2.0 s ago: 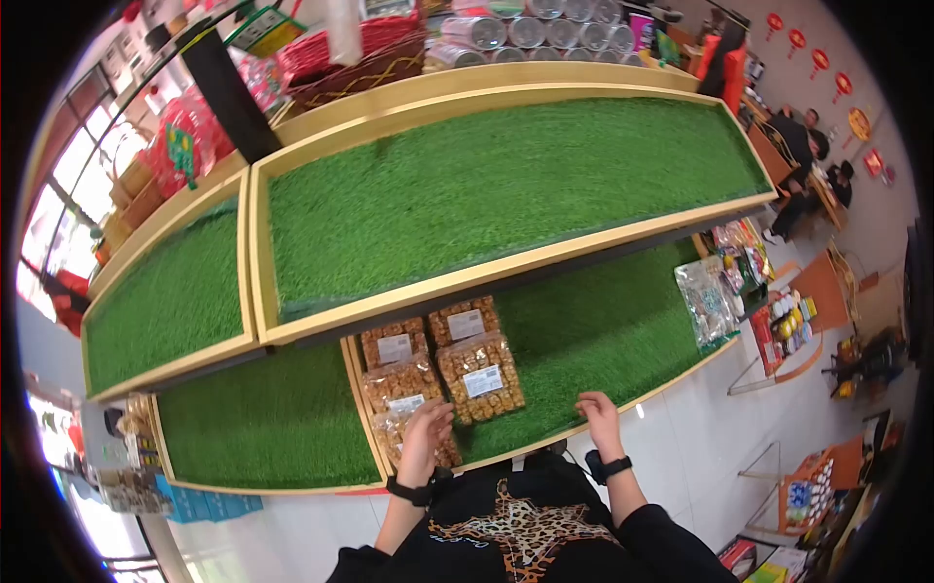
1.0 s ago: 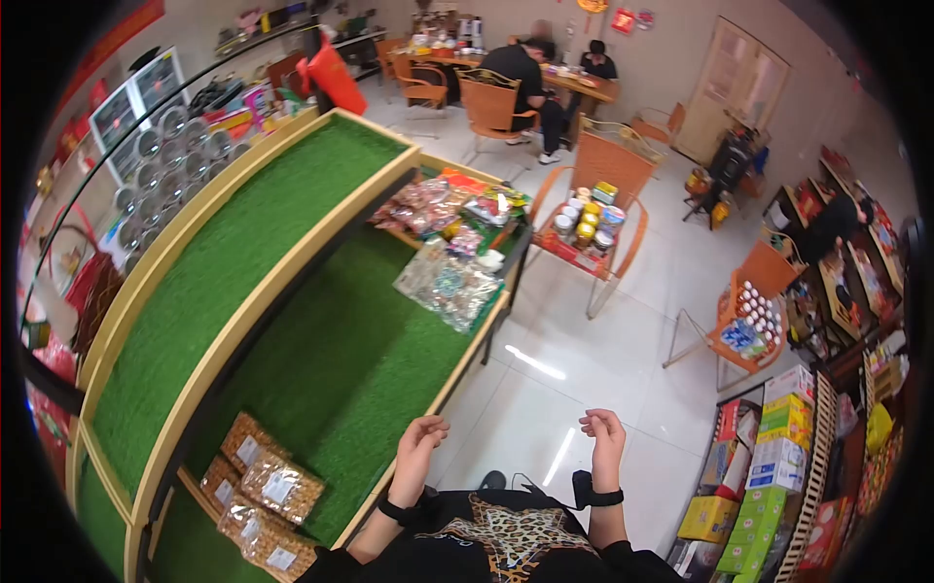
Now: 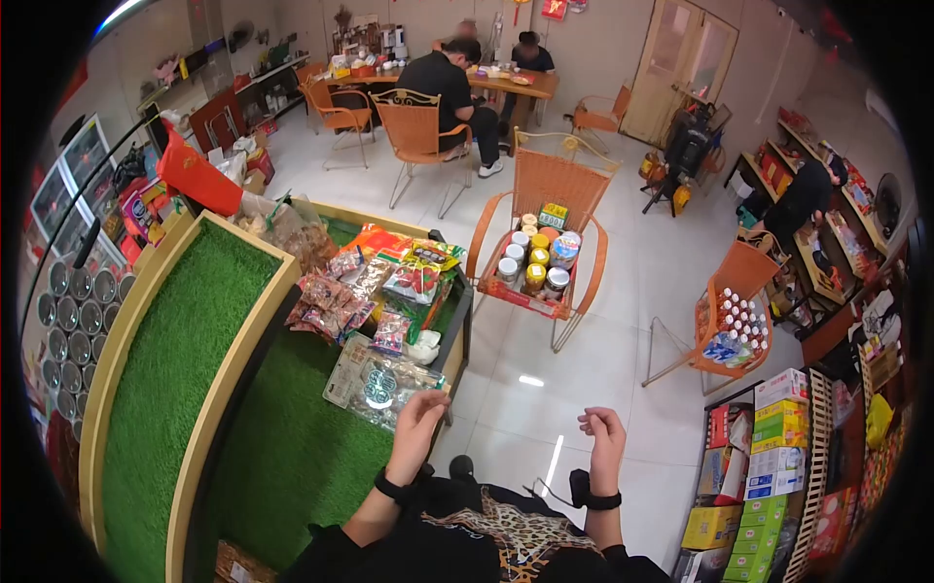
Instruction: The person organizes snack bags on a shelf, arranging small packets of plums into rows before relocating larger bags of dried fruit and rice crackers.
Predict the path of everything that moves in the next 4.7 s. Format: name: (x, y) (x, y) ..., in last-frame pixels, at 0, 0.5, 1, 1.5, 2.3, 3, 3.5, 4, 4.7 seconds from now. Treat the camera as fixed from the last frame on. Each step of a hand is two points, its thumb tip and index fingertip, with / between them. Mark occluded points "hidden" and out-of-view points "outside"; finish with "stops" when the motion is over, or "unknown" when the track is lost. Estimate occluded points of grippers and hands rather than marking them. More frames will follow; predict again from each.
clear bag of golden rice crackers: (368, 283) (368, 283) (368, 283) (368, 283) (368, 283) (365, 279) (372, 230) (396, 233) (436, 317)
left hand: (439, 408)/(442, 396) (424, 360)/(426, 352) (463, 280)/(459, 274) (433, 279)/(427, 276) (387, 276)/(384, 278) (386, 279)/(368, 295) (382, 263)/(377, 269) (419, 230)/(402, 247) (490, 313)/(460, 344)
right hand: (595, 416)/(589, 413) (548, 344)/(542, 342) (549, 242)/(543, 242) (496, 229)/(490, 231) (413, 224)/(409, 226) (375, 265)/(384, 273) (387, 214)/(390, 212) (432, 203)/(413, 211) (460, 278)/(435, 290)

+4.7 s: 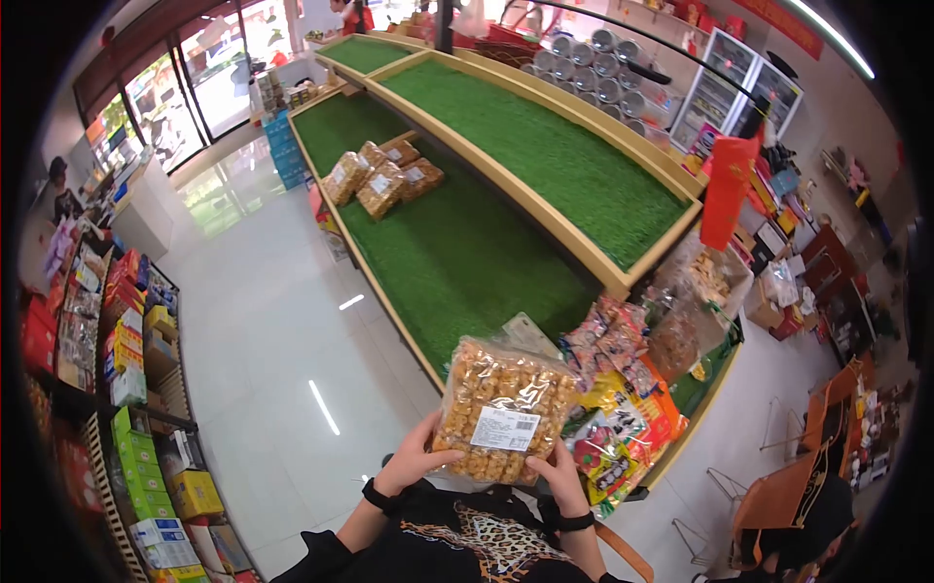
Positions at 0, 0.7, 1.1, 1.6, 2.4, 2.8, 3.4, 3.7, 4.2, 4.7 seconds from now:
clear bag of golden rice crackers: (504, 412) (302, 371) (296, 306) (323, 226) (317, 173) (340, 175) (361, 183) (362, 175) (361, 195) (362, 195)
clear bag of golden rice crackers: (381, 188) (381, 188) (381, 188) (381, 188) (381, 188) (381, 188) (381, 188) (381, 188) (381, 188) (387, 163)
left hand: (461, 453)/(455, 411) (254, 394)/(261, 376) (250, 318)/(258, 306) (286, 226)/(293, 224) (293, 156)/(301, 154) (320, 154)/(330, 156) (346, 156)/(355, 161) (349, 149)/(357, 155) (360, 172)/(359, 183) (379, 150)/(386, 156)
right hand: (530, 458)/(538, 430) (311, 398)/(325, 375) (306, 320)/(323, 297) (336, 222)/(348, 216) (317, 181)/(329, 183) (341, 178)/(352, 181) (358, 189)/(374, 195) (359, 179)/(373, 186) (364, 189)/(373, 201) (397, 194)/(408, 202)

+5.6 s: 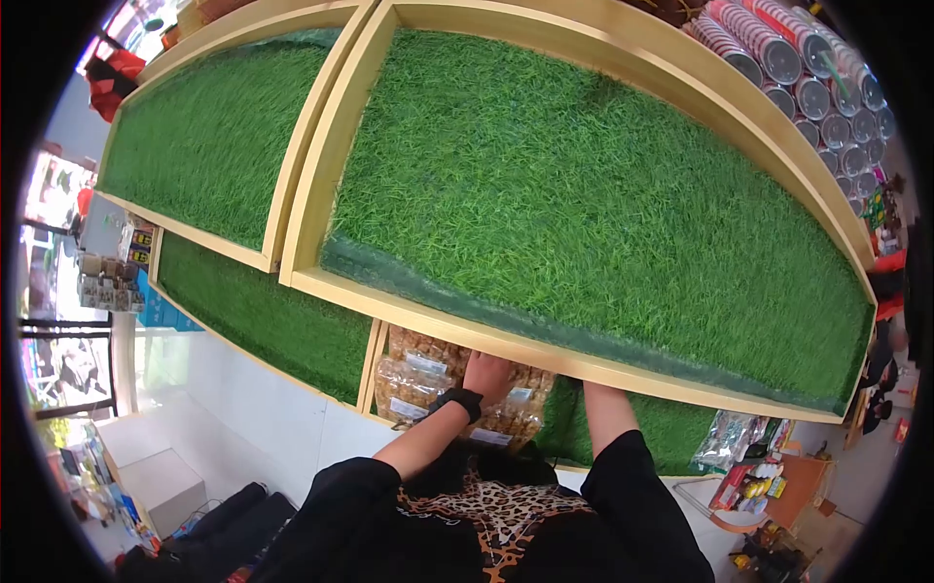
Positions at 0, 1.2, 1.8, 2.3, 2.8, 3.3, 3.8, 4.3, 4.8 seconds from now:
clear bag of golden rice crackers: (426, 354) (426, 354) (426, 349) (425, 348) (444, 346) (580, 463) (580, 439) (571, 438) (565, 440)
clear bag of golden rice crackers: (525, 383) (517, 362) stops
clear bag of golden rice crackers: hidden (577, 394) (578, 396) (573, 394) (584, 380) stops
left hand: (512, 373)/(512, 353) (452, 301)/(449, 284) (437, 280)/(437, 265) (411, 280)/(413, 266) (421, 342)/(417, 315) (551, 483)/(575, 460) (576, 461)/(568, 423) (560, 466)/(543, 435) (507, 523)/(506, 503)
right hand: (574, 322)/(579, 317) (620, 373)/(615, 370) (597, 402)/(579, 406) (582, 410)/(581, 413) (591, 416)/(610, 419) (583, 469)/(625, 440) (588, 455)/(600, 440) (585, 454)/(597, 433) (633, 501)/(635, 492)

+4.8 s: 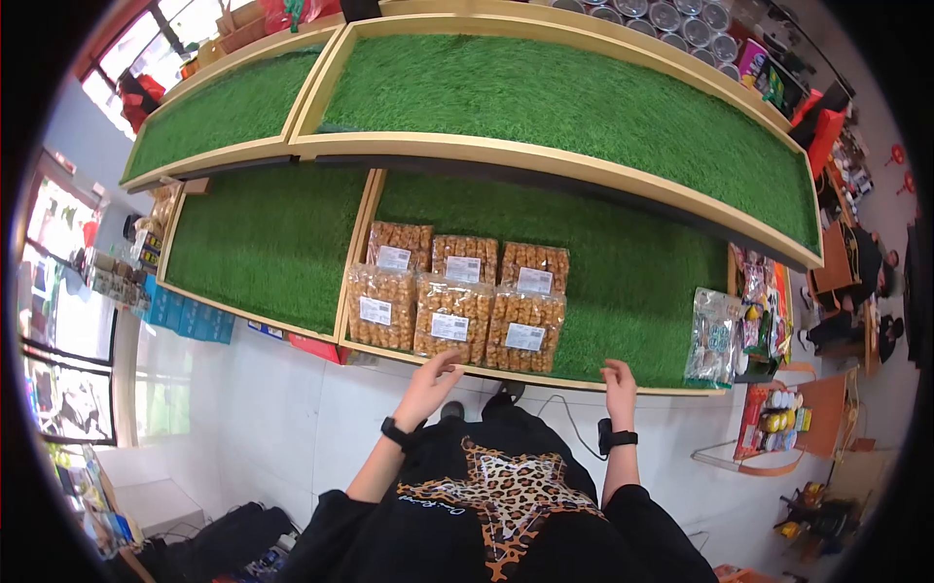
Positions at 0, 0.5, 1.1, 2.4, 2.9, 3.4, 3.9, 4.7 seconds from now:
clear and teal dried fruit bag: (714, 337) (714, 337) (714, 337) (714, 337) (712, 339) (711, 339) (709, 338) (662, 311)
left hand: (460, 373)/(457, 353) (455, 435)/(461, 416) (643, 476)/(654, 459) (762, 349)/(759, 334) (714, 370)/(702, 372) (720, 386)/(709, 386) (709, 387)/(697, 388) (632, 350)/(623, 345)
right hand: (608, 370)/(608, 363) (579, 448)/(579, 442) (687, 529)/(687, 524) (789, 400)/(788, 397) (743, 374)/(738, 368) (735, 363)/(732, 362) (731, 359)/(730, 362) (700, 329)/(701, 333)

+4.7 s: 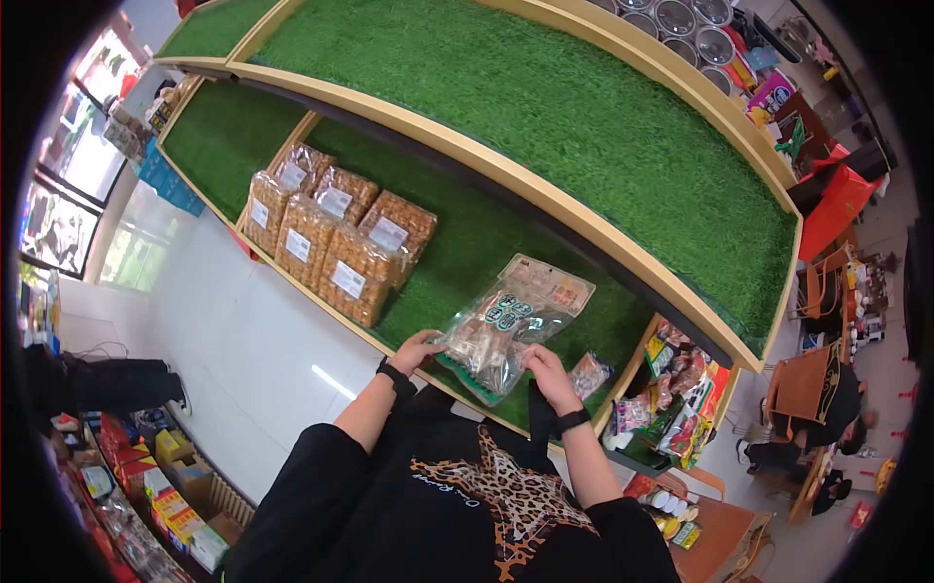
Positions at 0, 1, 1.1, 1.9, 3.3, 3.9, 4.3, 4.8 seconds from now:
clear and teal dried fruit bag: (509, 324) (446, 300) stops
small pink plum packet: (588, 376) (579, 382) (580, 384) (584, 387) (545, 352) (519, 300) stops
left hand: (444, 345)/(443, 336) (426, 339)/(427, 335) (436, 344)/(438, 340) (522, 374)/(520, 374) (525, 368)/(527, 354) (497, 338)/(509, 308) (512, 344)/(517, 310) (606, 403)/(603, 395)
right hand: (526, 360)/(525, 366) (562, 397)/(560, 392) (566, 408)/(563, 404) (576, 421)/(579, 416) (548, 368)/(553, 361) (513, 329)/(519, 306) (532, 337)/(538, 321) (651, 433)/(657, 429)

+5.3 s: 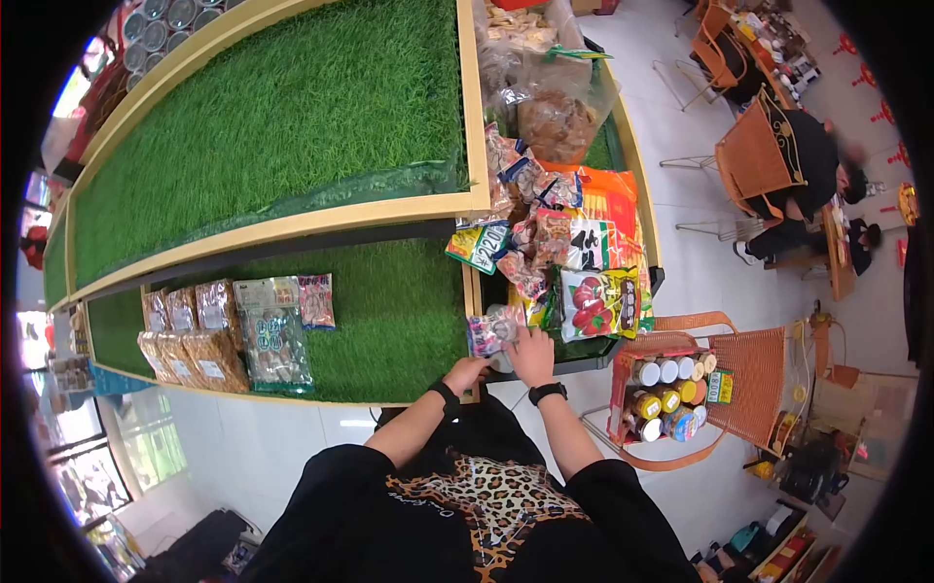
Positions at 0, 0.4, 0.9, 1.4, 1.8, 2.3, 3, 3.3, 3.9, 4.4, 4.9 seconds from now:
small pink plum packet: (493, 332) (487, 329) (467, 350) (359, 367) (314, 334) (319, 329) stops
small pink plum packet: (522, 274) (522, 274) (522, 274) (522, 274) (522, 274) (522, 274) (522, 274) (522, 274) (521, 276) (512, 315) (456, 356)
left hand: (489, 358)/(491, 367) (481, 348)/(485, 354) (454, 355)/(458, 346) (341, 368)/(348, 366) (294, 338)/(302, 332) (302, 342)/(299, 320) (308, 330)/(296, 325) (384, 319)/(366, 303) (514, 311)/(513, 307) (459, 283)/(502, 296) (455, 377)/(464, 367)
right hand: (512, 344)/(521, 330) (510, 336)/(518, 313) (475, 356)/(482, 344) (363, 375)/(366, 363) (317, 351)/(325, 327) (314, 354)/(324, 326) (339, 344)/(343, 321) (496, 317)/(498, 310) (543, 296)/(538, 282) (543, 340)/(545, 329) (480, 326)/(474, 326)

